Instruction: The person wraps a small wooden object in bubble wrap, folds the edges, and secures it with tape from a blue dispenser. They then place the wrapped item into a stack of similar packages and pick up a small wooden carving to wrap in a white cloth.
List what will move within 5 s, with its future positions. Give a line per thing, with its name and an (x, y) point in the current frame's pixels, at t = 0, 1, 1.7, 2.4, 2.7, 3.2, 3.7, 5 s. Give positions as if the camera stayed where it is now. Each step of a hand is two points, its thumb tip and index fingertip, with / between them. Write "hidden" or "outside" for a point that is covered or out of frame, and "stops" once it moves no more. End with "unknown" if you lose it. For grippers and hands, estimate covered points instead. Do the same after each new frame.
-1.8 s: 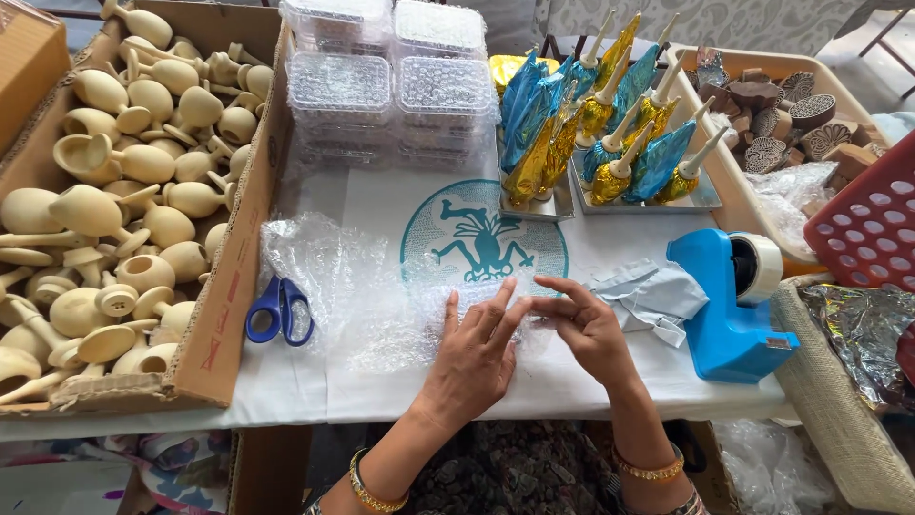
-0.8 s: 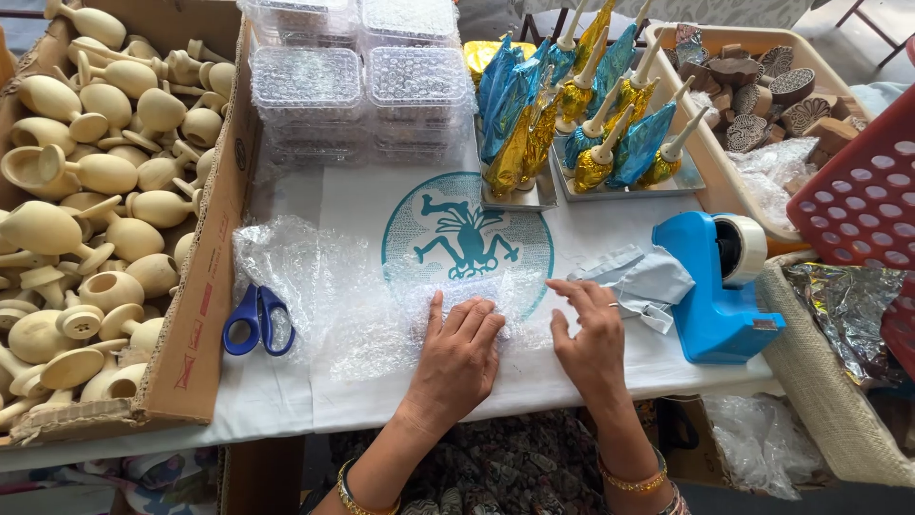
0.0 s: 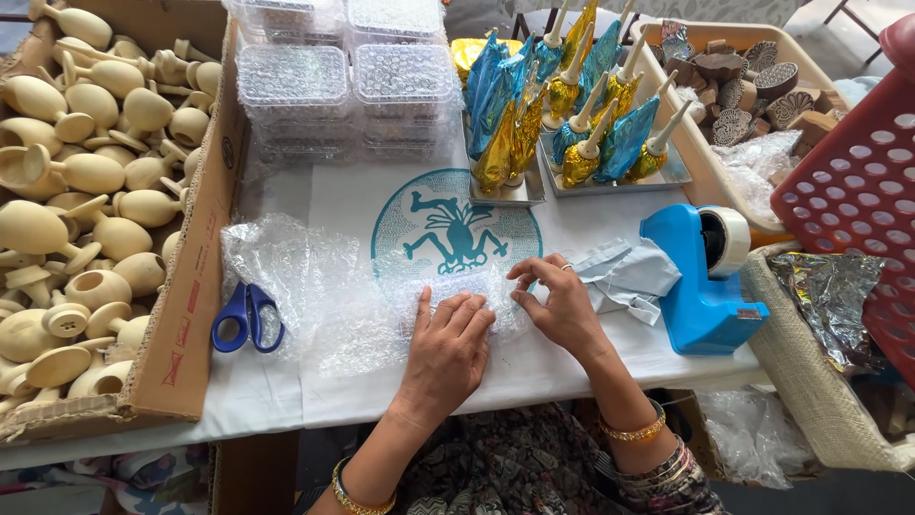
left hand: (483, 337)/(491, 313) (524, 294)/(503, 244) (516, 327)/(517, 290) (513, 340)/(518, 315) (508, 345)/(513, 323) (499, 364)/(514, 333) (498, 353)/(512, 319) (470, 280)/(490, 241)
right hand: (512, 294)/(511, 280) (522, 287)/(524, 261) (525, 301)/(532, 248) (532, 285)/(532, 240) (519, 299)/(526, 237) (504, 304)/(504, 249) (509, 305)/(484, 292) (497, 301)/(481, 293)

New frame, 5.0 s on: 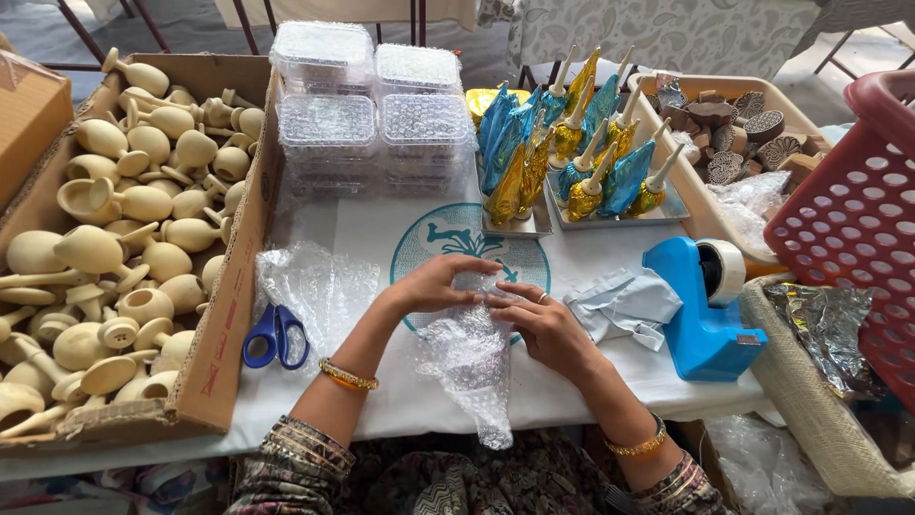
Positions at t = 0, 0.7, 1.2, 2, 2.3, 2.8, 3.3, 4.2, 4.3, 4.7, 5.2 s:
left hand: (482, 304)/(501, 268) (487, 301)/(493, 286) (484, 297)/(495, 264) (496, 282)/(493, 281) (494, 279)/(493, 277) (496, 278)/(494, 278) (501, 294)/(498, 276) (495, 295)/(505, 290) (489, 296)/(505, 290) (467, 319)/(488, 304) (469, 329)/(486, 308)
right hand: (508, 324)/(492, 316) (503, 307)/(500, 292) (511, 303)/(515, 273) (521, 288)/(526, 277) (512, 299)/(509, 281) (522, 283)/(525, 283) (519, 285)/(524, 285) (510, 296)/(526, 274) (508, 298)/(514, 274) (510, 310)/(503, 297) (493, 325)/(495, 300)

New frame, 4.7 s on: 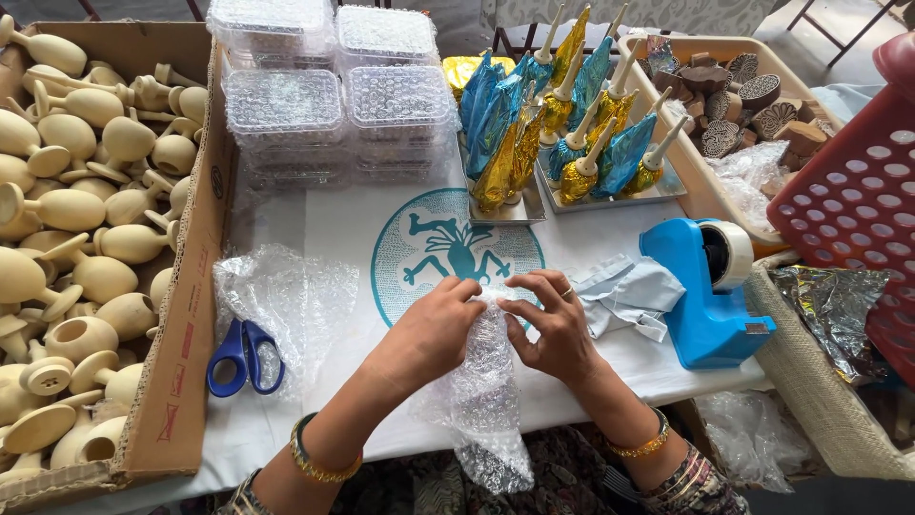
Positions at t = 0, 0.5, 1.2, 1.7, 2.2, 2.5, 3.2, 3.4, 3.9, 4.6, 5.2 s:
strip of clear tape: hidden hidden hidden hidden hidden (748, 290) (754, 300) (757, 299) (760, 305) (756, 330) (626, 316)
left hand: (461, 325)/(482, 307) (463, 337)/(480, 312) (468, 341)/(486, 289) (467, 342)/(489, 298) (472, 346)/(489, 301) (465, 349)/(485, 301) (465, 348)/(485, 301) (463, 347)/(482, 301) (461, 351)/(481, 303) (460, 350)/(480, 303) (461, 340)/(481, 301)
right hand: (508, 314)/(500, 301) (490, 330)/(491, 303) (493, 330)/(494, 310) (674, 337)/(677, 321) (787, 331)/(793, 309) (748, 303)/(759, 265) (766, 317)/(785, 291) (768, 322)/(785, 301) (762, 333)/(776, 321) (763, 349)/(846, 307) (749, 358)/(824, 322)

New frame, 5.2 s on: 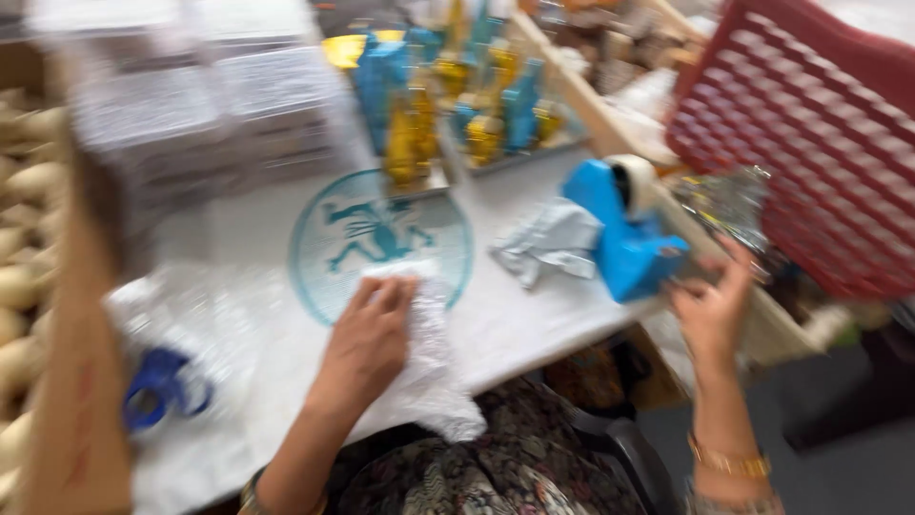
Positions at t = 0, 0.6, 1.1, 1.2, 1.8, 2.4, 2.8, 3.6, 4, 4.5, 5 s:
strip of clear tape: (545, 267) (425, 277) (399, 272) (399, 273) (399, 275) (397, 276) hidden hidden hidden hidden hidden
left hand: (392, 319)/(406, 279) (397, 332)/(405, 294) (383, 336)/(393, 297) (383, 336)/(395, 297) (386, 339)/(397, 299) (383, 341)/(393, 301) (382, 339)/(395, 301) (365, 364)/(358, 339) (391, 430)/(388, 427) (372, 413)/(364, 403) (360, 426)/(368, 380)
right hand: (665, 286)/(719, 240) (427, 299)/(414, 260) (406, 285)/(389, 248) (403, 282)/(389, 245) (403, 279)/(404, 246) (399, 268)/(407, 261) (448, 285)/(428, 268) (430, 410)/(419, 411) (425, 419)/(427, 374) (416, 422)/(416, 401) (416, 422)/(382, 419)

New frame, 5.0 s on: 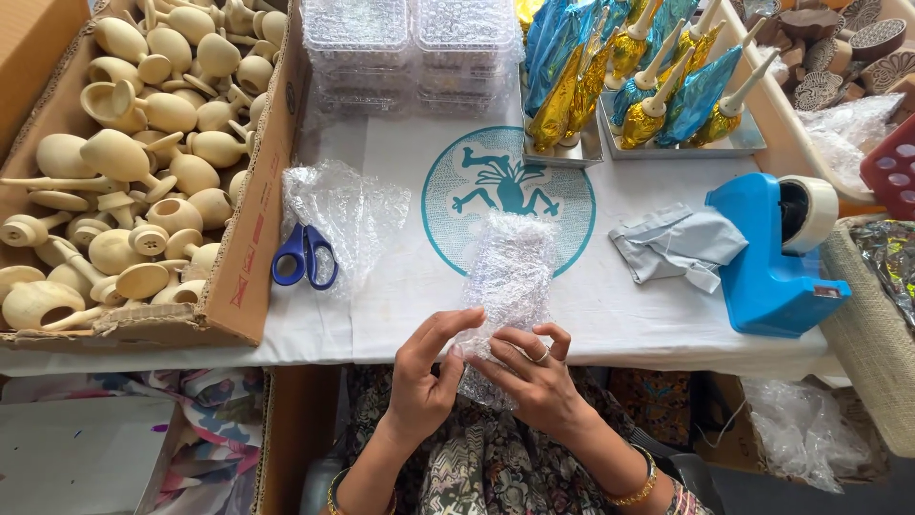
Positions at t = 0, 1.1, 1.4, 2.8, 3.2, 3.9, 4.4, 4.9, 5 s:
left hand: (460, 349)/(479, 309) (490, 354)/(506, 318) (449, 345)/(470, 313) (489, 357)/(501, 343) (488, 359)/(499, 345) (495, 339)/(510, 327) (517, 315)/(507, 285) (519, 301)/(499, 287) (517, 298)/(499, 291)
right hand: (498, 368)/(470, 353) (527, 351)/(512, 329) (528, 353)/(509, 343) (527, 330)/(529, 324) (527, 331)/(534, 330) (545, 354)/(523, 336) (517, 327)/(542, 315) (530, 297)/(546, 286) (529, 294)/(544, 285)

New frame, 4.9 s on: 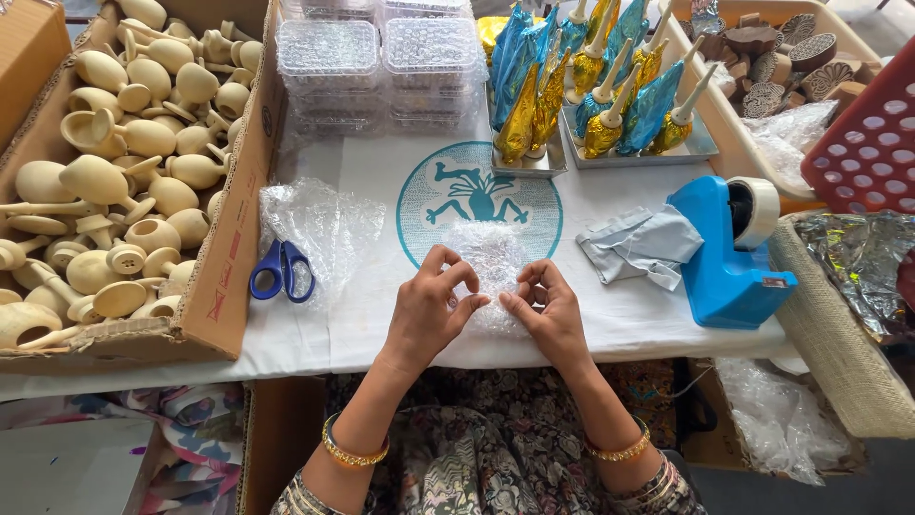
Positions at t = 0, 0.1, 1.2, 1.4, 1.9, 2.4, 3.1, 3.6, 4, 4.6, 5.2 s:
small box in bubble wrap: (485, 276) (485, 275) (480, 258) (481, 260) (484, 260) (485, 265) (485, 262) (481, 260) (482, 264) (487, 268) (489, 268)
left hand: (491, 299)/(472, 286) (489, 297)/(472, 290) (484, 300)/(488, 280) (484, 301)/(476, 279) (485, 290)/(479, 285) (479, 283)/(481, 281) (484, 283)/(484, 282) (479, 318)/(485, 293) (469, 331)/(484, 298) (469, 340)/(487, 308) (469, 339)/(487, 307)
right hand: (502, 296)/(517, 285) (501, 293)/(515, 284) (499, 290)/(498, 269) (498, 289)/(499, 269) (497, 292)/(494, 272) (516, 284)/(514, 282) (526, 309)/(528, 293) (485, 319)/(489, 289) (573, 308)/(577, 298) (807, 296)/(819, 274) (780, 261)/(793, 235)

